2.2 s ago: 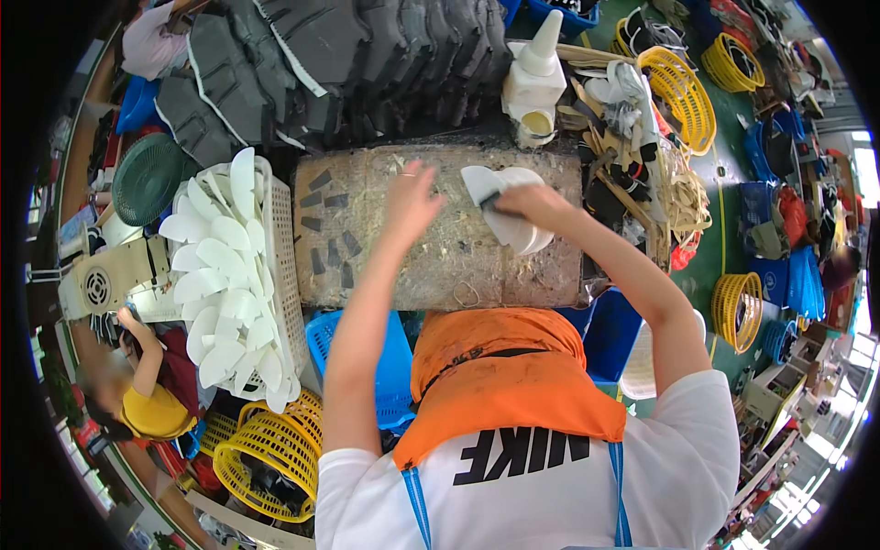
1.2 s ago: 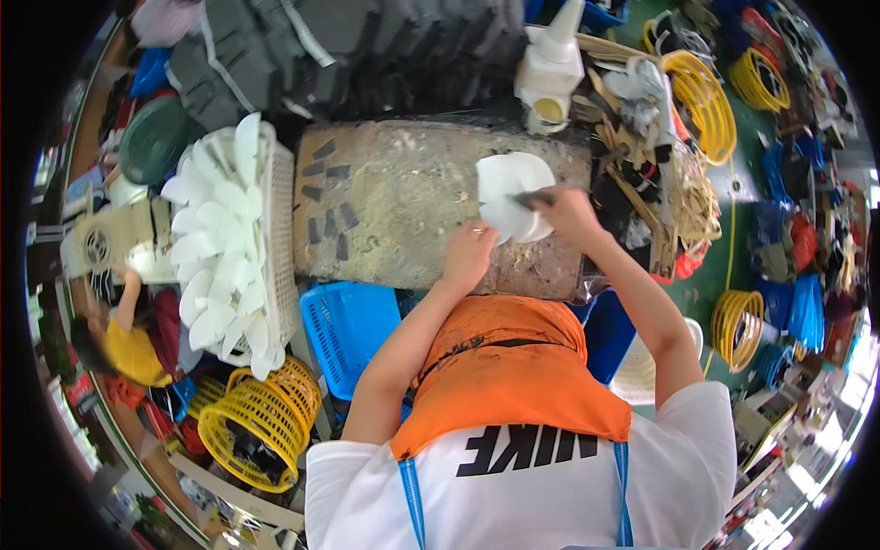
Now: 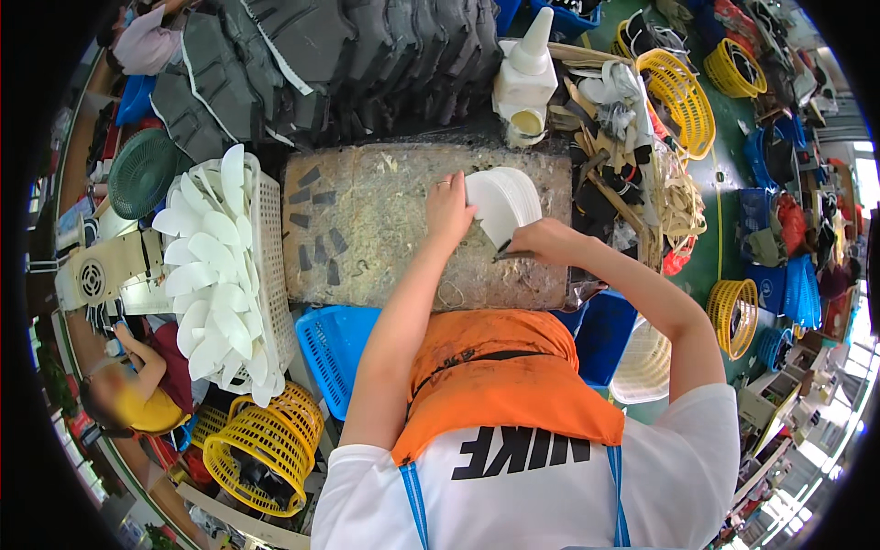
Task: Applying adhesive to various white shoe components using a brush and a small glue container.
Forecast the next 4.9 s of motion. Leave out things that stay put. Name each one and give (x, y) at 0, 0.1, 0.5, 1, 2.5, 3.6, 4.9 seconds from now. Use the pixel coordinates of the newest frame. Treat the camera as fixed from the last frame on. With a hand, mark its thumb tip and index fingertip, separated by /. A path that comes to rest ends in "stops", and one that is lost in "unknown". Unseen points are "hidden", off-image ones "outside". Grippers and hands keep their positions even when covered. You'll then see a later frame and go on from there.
dark glue brush: (510, 252) (518, 198) (535, 122) (498, 250) (514, 160) (526, 215) (531, 124)
white curved shoe piece: hidden hidden hidden hidden (494, 210) (462, 201) hidden
left hand: (468, 204)/(459, 173) (475, 204)/(465, 173) (466, 219)/(469, 202) (472, 254)/(474, 250) (479, 208)/(469, 184) (434, 240)/(432, 236) (468, 208)/(459, 184)
right hand: (520, 243)/(511, 242) (524, 203)/(520, 201) (543, 128)/(543, 121) (504, 234)/(498, 230) (521, 163)/(519, 160) (537, 218)/(539, 215) (533, 137)/(533, 130)

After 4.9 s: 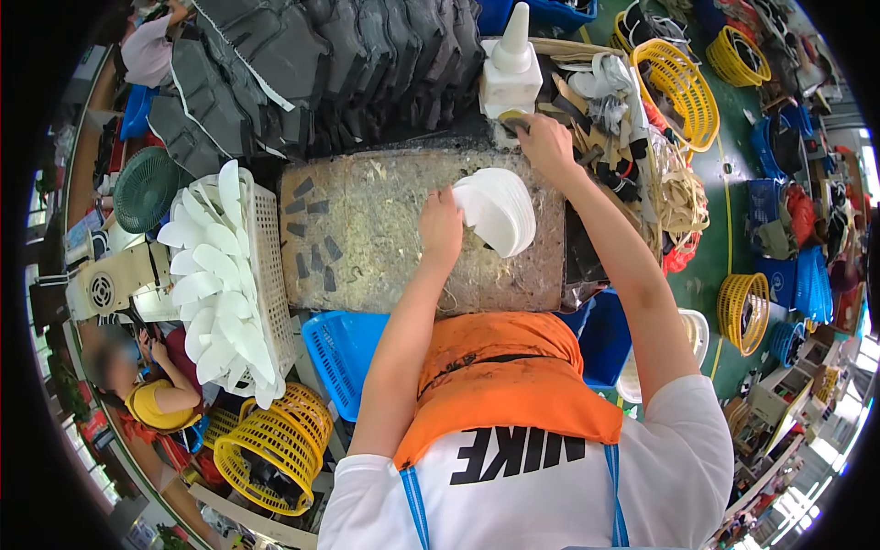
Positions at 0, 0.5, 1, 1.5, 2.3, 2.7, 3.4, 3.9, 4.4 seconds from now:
dark glue brush: (518, 124) (542, 154) (508, 225) (509, 216) (506, 258) (567, 302) (524, 121) (407, 220) (430, 201)
stack of white shoe pieces: (503, 212) (503, 212) (503, 212) (503, 212) (499, 207) (477, 216) (472, 229) stops
white curved shoe piece: (481, 213) (460, 196) (465, 211) (170, 306) hidden hidden hidden hidden hidden
white curved shoe piece: hidden hidden hidden (479, 220) (465, 212) (437, 225) (425, 239) (418, 252) (423, 248)
left hand: (459, 211)/(449, 188) (459, 240)/(460, 233) (474, 260)/(468, 255) (181, 308)/(177, 306) (483, 225)/(483, 206) (510, 259)/(514, 217) (460, 284)/(453, 262) (378, 220)/(372, 205) (403, 220)/(402, 204)
right hand: (521, 136)/(521, 130) (535, 156)/(538, 166) (510, 236)/(511, 233) (514, 216)/(517, 212) (522, 276)/(507, 253) (568, 310)/(567, 295) (528, 126)/(527, 121) (422, 224)/(411, 219) (438, 206)/(437, 201)

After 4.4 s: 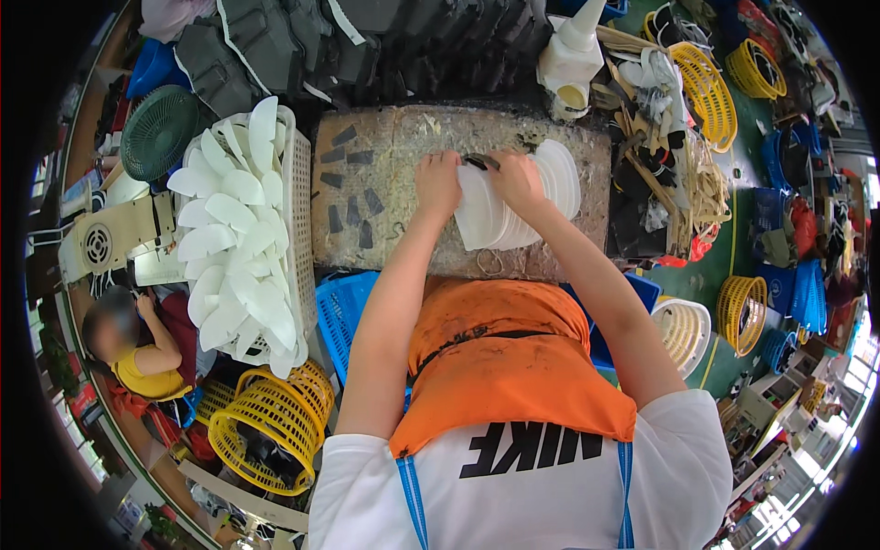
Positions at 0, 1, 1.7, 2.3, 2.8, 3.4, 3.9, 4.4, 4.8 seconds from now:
dark glue brush: (483, 162) (505, 217) (505, 231) (569, 140) (581, 129) (515, 215) (513, 217) (510, 187) (497, 230)
white curved shoe piece: (476, 208) (479, 199) (242, 160) hidden hidden hidden hidden hidden hidden
white curved shoe piece: hidden hidden (488, 203) (493, 203) (477, 195) (478, 200) (177, 191) hidden hidden
left hand: (452, 179)/(454, 162) (477, 231)/(475, 234) (270, 155)/(261, 157) (478, 179)/(474, 160) (463, 233)/(473, 226) (468, 233)/(470, 228) (177, 203)/(171, 200) (293, 152)/(285, 137) (479, 180)/(487, 154)
right hand: (491, 168)/(489, 163) (519, 211)/(509, 194) (519, 247)/(513, 234) (568, 149)/(568, 146) (574, 137)/(572, 130) (526, 225)/(523, 217) (524, 226)/(523, 218) (515, 187)/(521, 187) (515, 226)/(506, 221)

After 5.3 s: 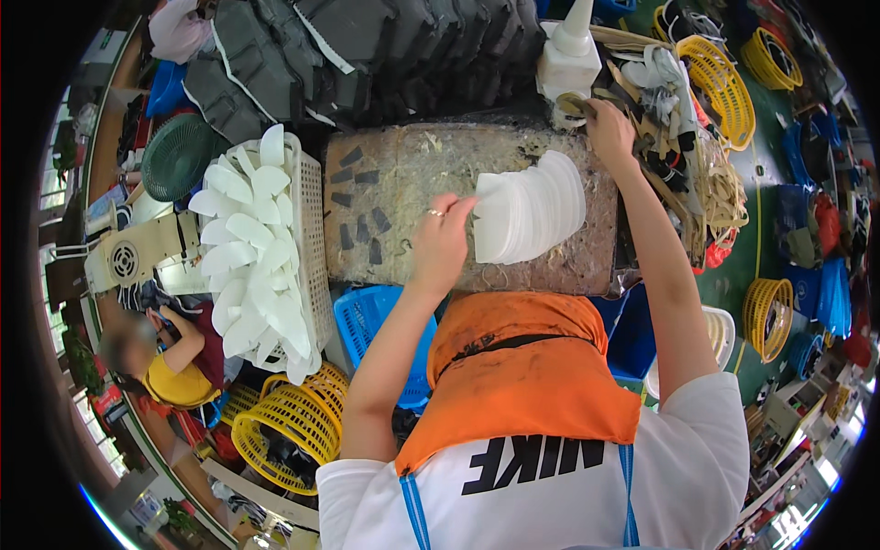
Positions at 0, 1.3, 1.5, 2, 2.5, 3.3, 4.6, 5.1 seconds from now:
dark glue brush: (583, 107) (519, 212) (519, 213) (489, 231) (576, 105) (528, 222) (489, 197) (576, 110)
white curved shoe piece: (492, 217) (211, 293) hidden hidden hidden hidden hidden hidden
left hand: (467, 220)/(472, 204) (210, 293)/(204, 291) (249, 281)/(245, 288) (473, 199)/(475, 169) (480, 203)/(485, 187) (473, 254)/(476, 249) (428, 211)/(421, 189) (477, 193)/(477, 188)
right hand: (589, 114)/(589, 103) (528, 213)/(531, 208) (525, 215)/(533, 214) (507, 248)/(493, 236) (579, 118)/(581, 111) (527, 237)/(526, 231) (503, 214)/(492, 201) (582, 119)/(581, 111)

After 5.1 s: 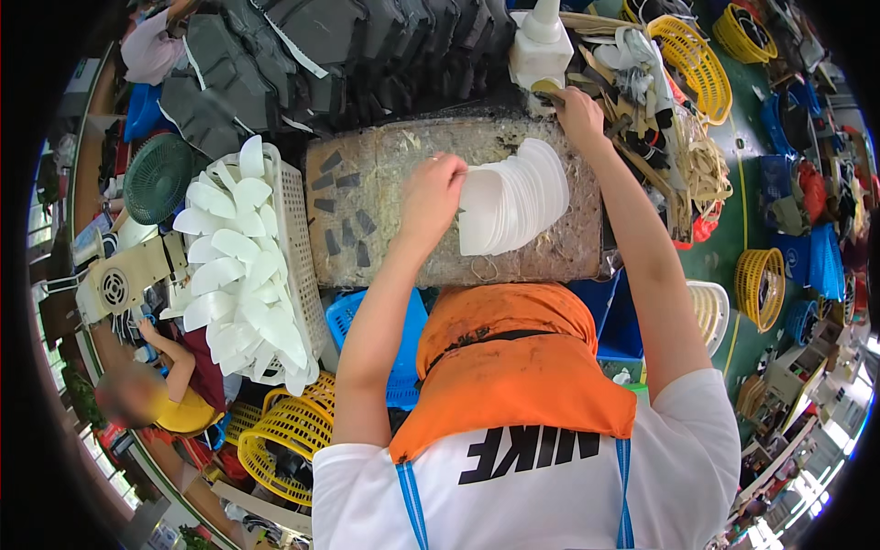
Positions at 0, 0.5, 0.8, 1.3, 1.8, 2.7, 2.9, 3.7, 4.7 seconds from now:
dark glue brush: (551, 96) (469, 212) (515, 193) (495, 225) (495, 224) (491, 229) (489, 229) (478, 174) (555, 92)
white curved shoe piece: (480, 210) (472, 206) (475, 205) (248, 261) (259, 361) hidden hidden hidden hidden
left hand: (459, 186)/(459, 181) (463, 249)/(460, 245) (464, 243)/(462, 238) (249, 306)/(242, 302) (246, 388)/(234, 387) (435, 241)/(408, 212) (430, 254)/(412, 220) (420, 190)/(412, 200) (453, 239)/(458, 232)
right hand: (557, 105)/(556, 97) (483, 220)/(474, 217) (524, 198)/(519, 189) (503, 225)/(502, 219) (502, 223)/(502, 217) (499, 230)/(500, 225) (496, 229)/(499, 224) (490, 180)/(481, 171) (566, 97)/(567, 90)

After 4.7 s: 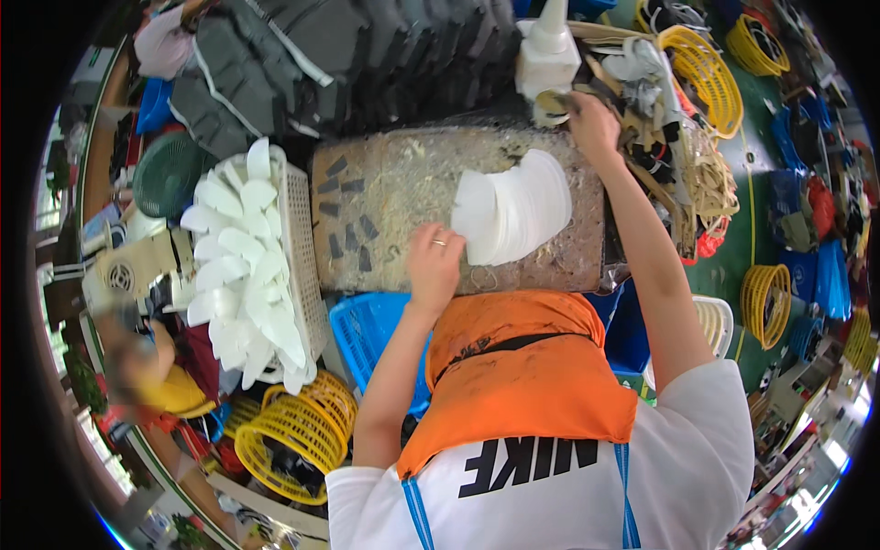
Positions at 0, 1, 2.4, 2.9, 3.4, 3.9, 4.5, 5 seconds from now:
dark glue brush: (561, 103) (495, 245) (492, 263) (573, 106) (496, 253) (503, 243) (505, 237) (483, 211)
white curved shoe piece: hidden hidden (484, 224) (471, 186) (478, 214) (305, 176) (229, 260) hidden
left hand: (452, 248)/(457, 242) (430, 217)/(430, 213) (478, 204)/(477, 165) (451, 235)/(456, 221) (464, 259)/(466, 252) (290, 222)/(284, 216) (242, 276)/(242, 278) (397, 183)/(390, 156)
right hand: (571, 109)/(573, 101) (511, 255)/(498, 241) (513, 261)/(500, 252) (577, 116)/(577, 109) (502, 234)/(498, 229) (517, 246)/(506, 237) (513, 240)/(512, 233) (496, 223)/(489, 217)

